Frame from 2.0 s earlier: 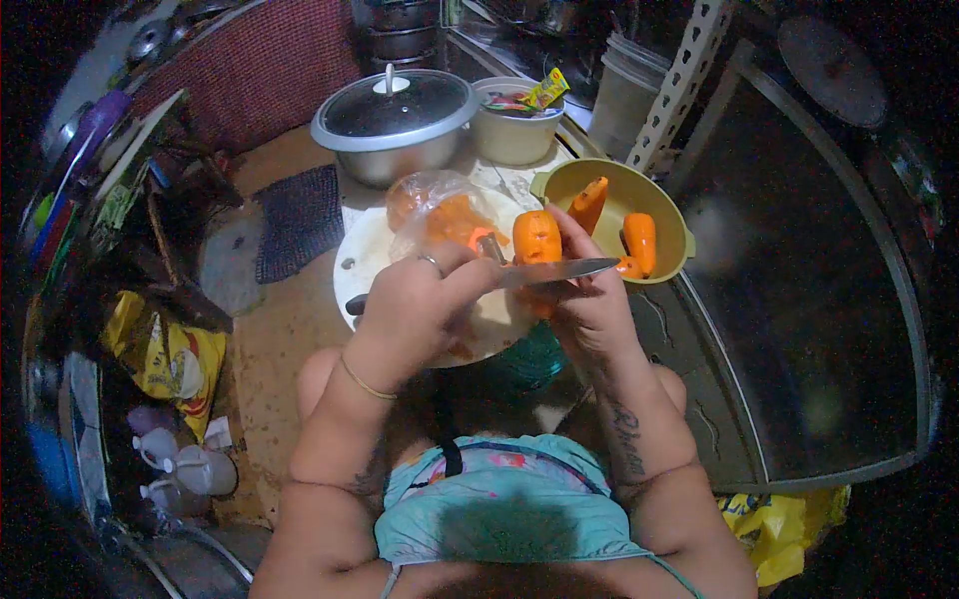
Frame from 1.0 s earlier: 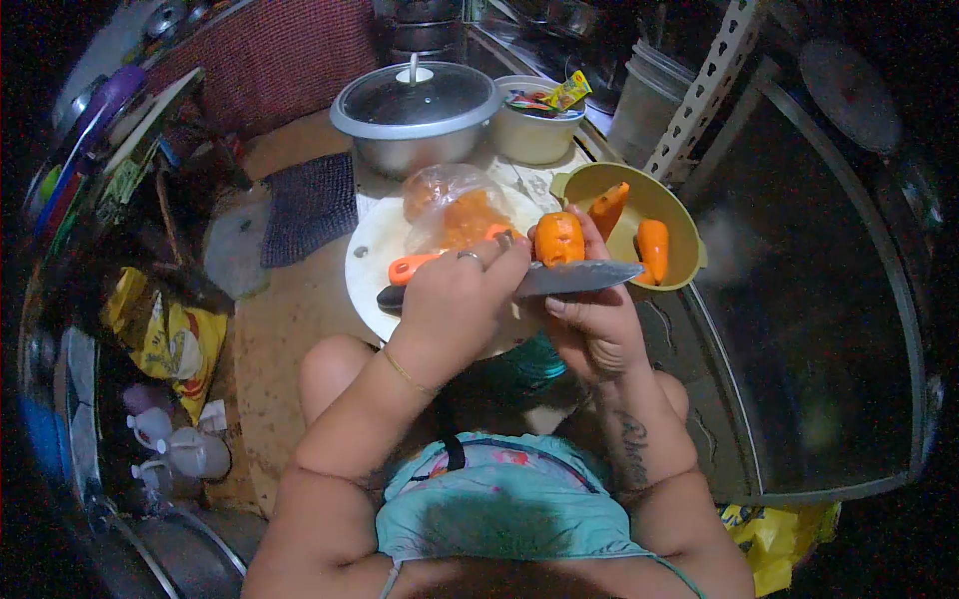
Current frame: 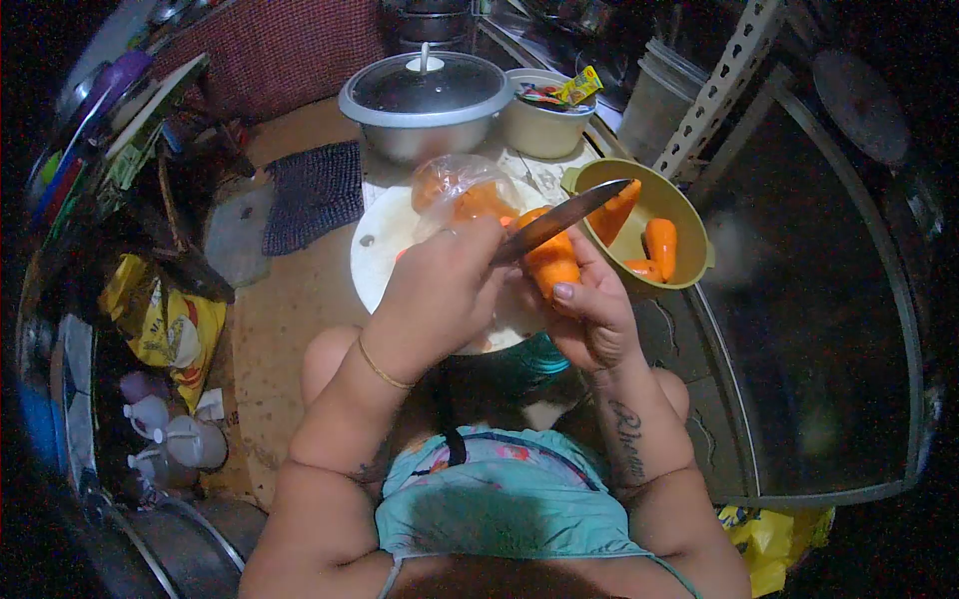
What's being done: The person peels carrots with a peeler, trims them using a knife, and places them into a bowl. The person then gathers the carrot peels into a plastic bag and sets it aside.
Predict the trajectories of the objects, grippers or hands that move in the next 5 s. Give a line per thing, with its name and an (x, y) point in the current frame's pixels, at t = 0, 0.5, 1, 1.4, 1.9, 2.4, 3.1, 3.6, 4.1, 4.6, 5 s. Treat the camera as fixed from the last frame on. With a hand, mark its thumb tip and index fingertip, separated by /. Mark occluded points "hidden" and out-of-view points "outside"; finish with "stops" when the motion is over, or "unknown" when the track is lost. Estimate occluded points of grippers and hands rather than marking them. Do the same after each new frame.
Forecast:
black-handled kitchen knife: (512, 249) (520, 255) (514, 251) (484, 214) (525, 258) (531, 248) (536, 254) (500, 239) (476, 232) stops
thick blemished carrot: (551, 258) (554, 261) (544, 255) (550, 241) (549, 235) (552, 224) (566, 264) (574, 261) (573, 259) (575, 272) (576, 274)
left hand: (510, 272)/(494, 249) (512, 281)/(499, 253) (519, 271)/(493, 251) (469, 237)/(460, 221) (501, 272)/(516, 243) (509, 264)/(516, 245) (517, 268)/(529, 241) (469, 262)/(485, 233) (440, 263)/(453, 236) (456, 257)/(464, 238) (455, 257)/(462, 236)
right hand: (559, 290)/(542, 213) (558, 295)/(546, 212) (528, 288)/(542, 211) (551, 264)/(549, 200) (553, 263)/(559, 199) (564, 265)/(558, 203) (576, 282)/(560, 218) (579, 289)/(571, 206) (559, 268)/(573, 209) (577, 266)/(572, 219) (578, 276)/(580, 223)

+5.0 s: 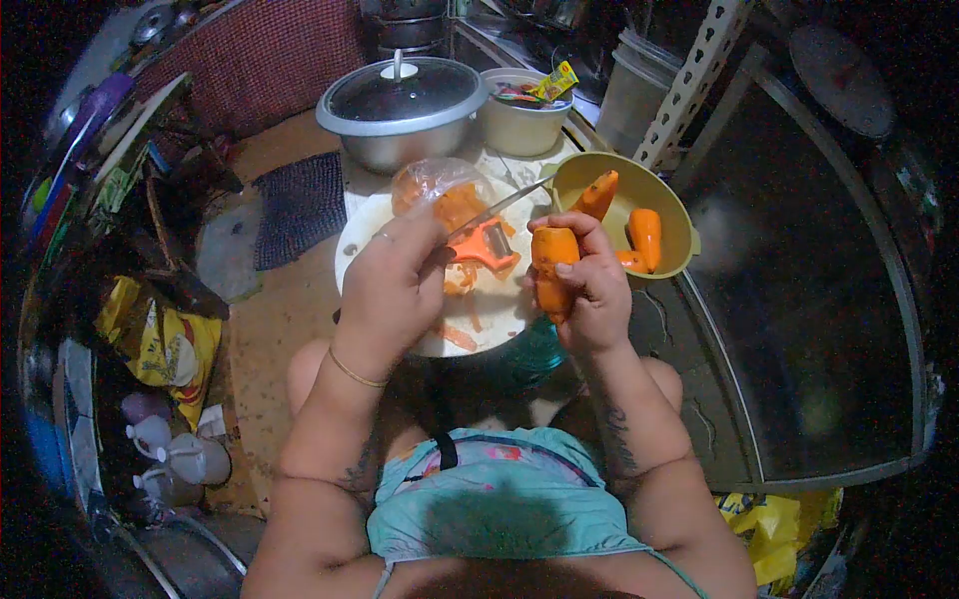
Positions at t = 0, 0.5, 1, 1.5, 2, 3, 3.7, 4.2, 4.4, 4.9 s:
black-handled kitchen knife: (454, 235) (481, 265) (483, 255) (452, 215) (459, 212) (408, 246) stops
orange Y-shaped peeler: (470, 247) (470, 247) (470, 247) (470, 247) (470, 247) (470, 247) (476, 225) (486, 226) (474, 220) (442, 238)
thick blemished carrot: (554, 270) (560, 247) (578, 246) (627, 206) (609, 225) stops
pear-shaped carrot: (626, 261) (626, 261) (626, 261) (626, 261) (616, 241) (594, 234) (538, 250) (519, 254) (515, 246) (512, 168)
left hand: (432, 260)/(437, 238) (443, 294)/(463, 267) (447, 287)/(468, 258) (415, 244)/(424, 216) (417, 243)/(423, 224) (435, 227)/(432, 220) (437, 265)/(439, 245) (454, 280)/(456, 256) (451, 280)/(451, 260) (464, 294)/(462, 273)
right hand: (556, 271)/(556, 218) (559, 276)/(565, 199) (565, 271)/(586, 197) (640, 198)/(647, 173) (619, 254)/(615, 236) (623, 210)/(572, 205) (550, 224)/(523, 216) (530, 215)/(504, 217) (525, 209)/(502, 204) (543, 142)/(519, 148)

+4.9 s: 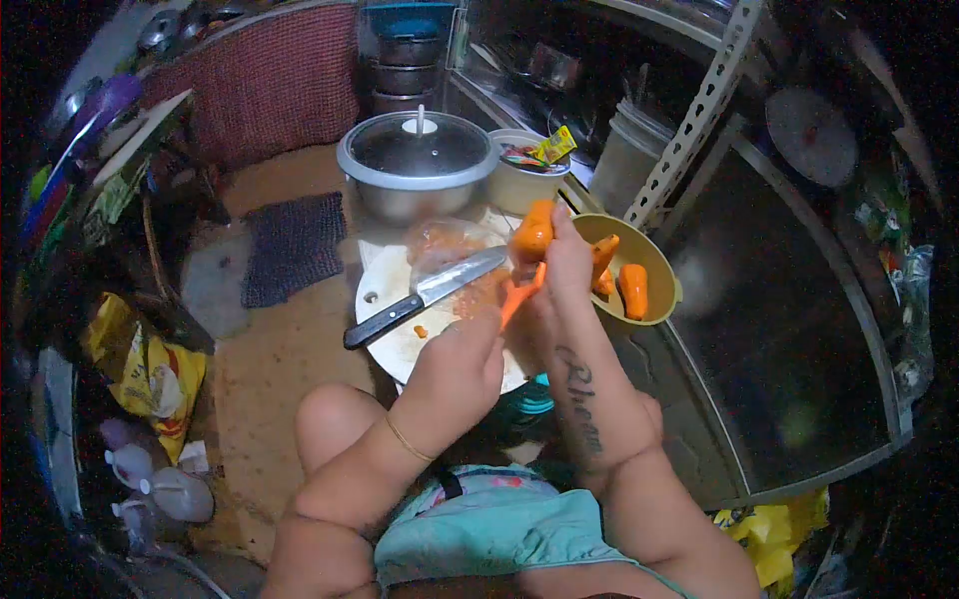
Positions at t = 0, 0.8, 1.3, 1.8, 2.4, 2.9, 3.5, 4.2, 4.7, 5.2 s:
orange Y-shaped peeler: (514, 297) (514, 293) (528, 302) (503, 285) (536, 309) (496, 278) (532, 300) (491, 278) (543, 316) (492, 275)
pear-shaped carrot: (533, 232) (537, 263) (554, 235) (536, 283) (559, 247) (536, 297) (559, 246) (527, 296) (563, 243) (532, 288)
left hand: (499, 343)/(497, 324) (491, 339)/(484, 330) (500, 351)/(502, 322) (482, 329)/(484, 311) (501, 359)/(500, 333) (465, 322)/(467, 302) (503, 355)/(505, 337) (465, 324)/(459, 309) (507, 369)/(511, 352) (468, 323)/(464, 305)
right hand: (556, 209)/(534, 212) (548, 239)/(531, 245) (581, 209)/(552, 212) (550, 247)/(527, 247) (575, 228)/(558, 225) (549, 260)/(523, 263) (586, 223)/(555, 229) (537, 265)/(516, 263) (575, 216)/(560, 219) (544, 258)/(525, 254)

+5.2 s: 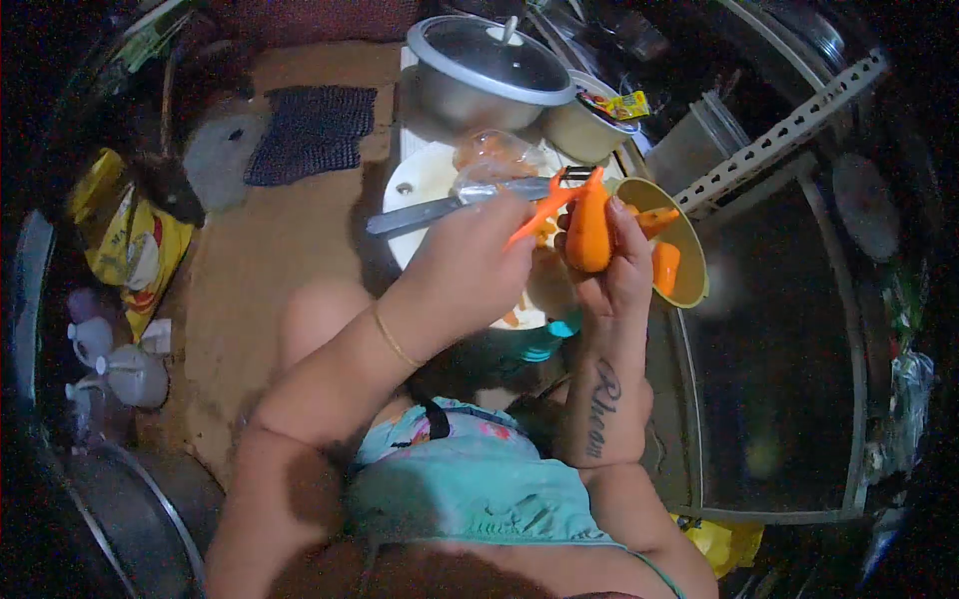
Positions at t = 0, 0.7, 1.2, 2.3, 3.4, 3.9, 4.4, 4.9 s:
orange Y-shaped peeler: (551, 202) (590, 263) (548, 200) (545, 199) (559, 212) (591, 256) (569, 223) (565, 217)
pear-shaped carrot: (589, 229) (619, 198) (597, 223) (597, 225) (584, 237) (620, 188) (596, 203) (608, 208)
left hand: (528, 241)/(527, 221) (557, 310)/(554, 296) (519, 241)/(519, 221) (525, 243)/(523, 219) (531, 257)/(530, 237) (549, 299)/(554, 282) (536, 276)/(534, 260) (532, 270)/(532, 251)
right hand: (617, 203)/(595, 193) (653, 179)/(625, 177) (626, 199)/(599, 189) (625, 199)/(599, 188) (614, 198)/(588, 186) (657, 170)/(621, 159) (619, 177)/(598, 172) (651, 172)/(626, 172)

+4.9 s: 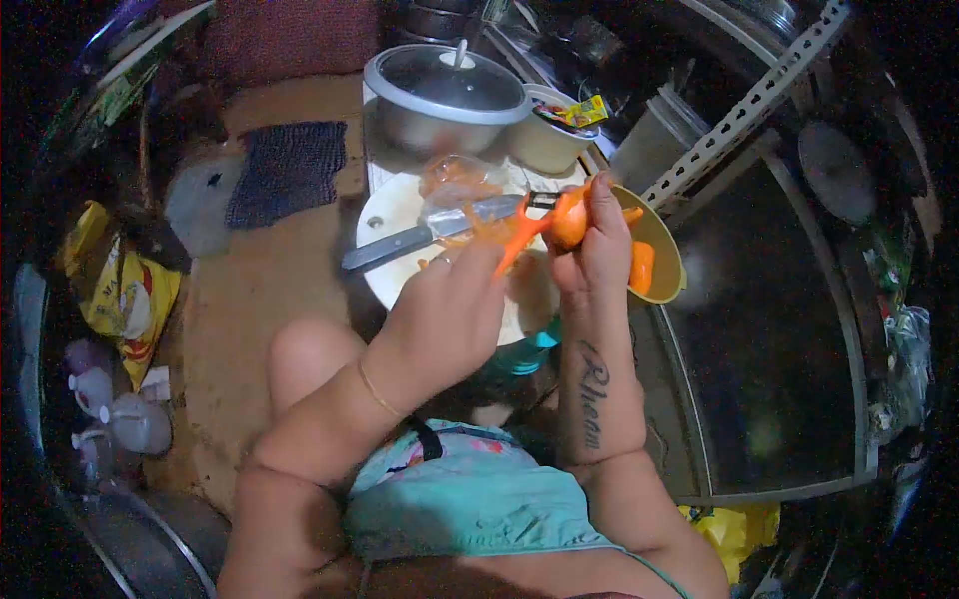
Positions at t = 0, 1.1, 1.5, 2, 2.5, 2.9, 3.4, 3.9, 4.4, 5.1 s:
orange Y-shaped peeler: (521, 234) (533, 252) (531, 257) (547, 259) (535, 238) (534, 267) (464, 219) (403, 170) (389, 144) (555, 104)
pear-shaped carrot: (569, 217) (553, 215) (562, 213) (564, 212) (556, 211) (563, 214) (506, 243) (570, 245) (558, 270) (553, 288)
left hand: (495, 288)/(493, 270) (491, 297)/(493, 281) (483, 294)/(484, 273) (501, 312)/(502, 289) (493, 298)/(496, 278) (491, 315)/(497, 295) (462, 265)/(463, 233) (471, 233)/(472, 190) (508, 210)/(501, 175) (642, 137)/(629, 112)
right hand: (606, 177)/(583, 180) (580, 191)/(569, 197) (591, 187)/(582, 185) (592, 190)/(576, 189) (583, 183)/(573, 186) (586, 194)/(580, 198) (525, 237)/(532, 228) (550, 243)/(562, 215) (538, 273)/(536, 246) (545, 334)/(546, 303)

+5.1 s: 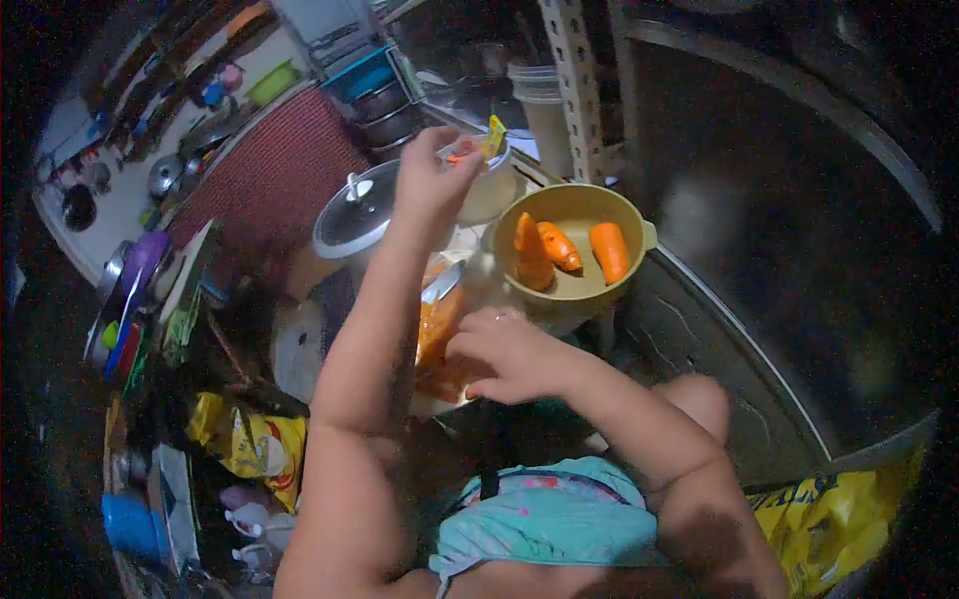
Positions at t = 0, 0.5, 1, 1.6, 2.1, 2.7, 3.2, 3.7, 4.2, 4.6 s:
black-handled kitchen knife: (433, 292) (433, 292) (433, 292) (433, 292) (433, 292) (401, 321) (410, 279) (408, 305) (401, 274) (417, 256)
pear-shaped carrot: (451, 344) (457, 351) (461, 350) (460, 349) (482, 299) (443, 307) (552, 224) (515, 237) stops
pile of carrot peels: (437, 341) (437, 341) (437, 341) (437, 341) (437, 341) (437, 341) (437, 341) (437, 341) (430, 342) (427, 319)
left hand: (473, 151)/(455, 138) (530, 530)/(481, 540) (575, 503)/(564, 500) (506, 499)/(461, 492) (356, 319)/(352, 304) (387, 343)/(385, 311) (381, 323)/(368, 291) (360, 343)/(356, 324) (367, 327)/(354, 323) (374, 310)/(365, 300)
right hand: (475, 383)/(461, 358) (478, 374)/(460, 341) (481, 375)/(456, 340) (477, 376)/(459, 332) (464, 322)/(476, 276) (428, 329)/(432, 283) (545, 233)/(558, 194) (397, 322)/(381, 283) (424, 395)/(415, 329) (411, 350)/(408, 308)

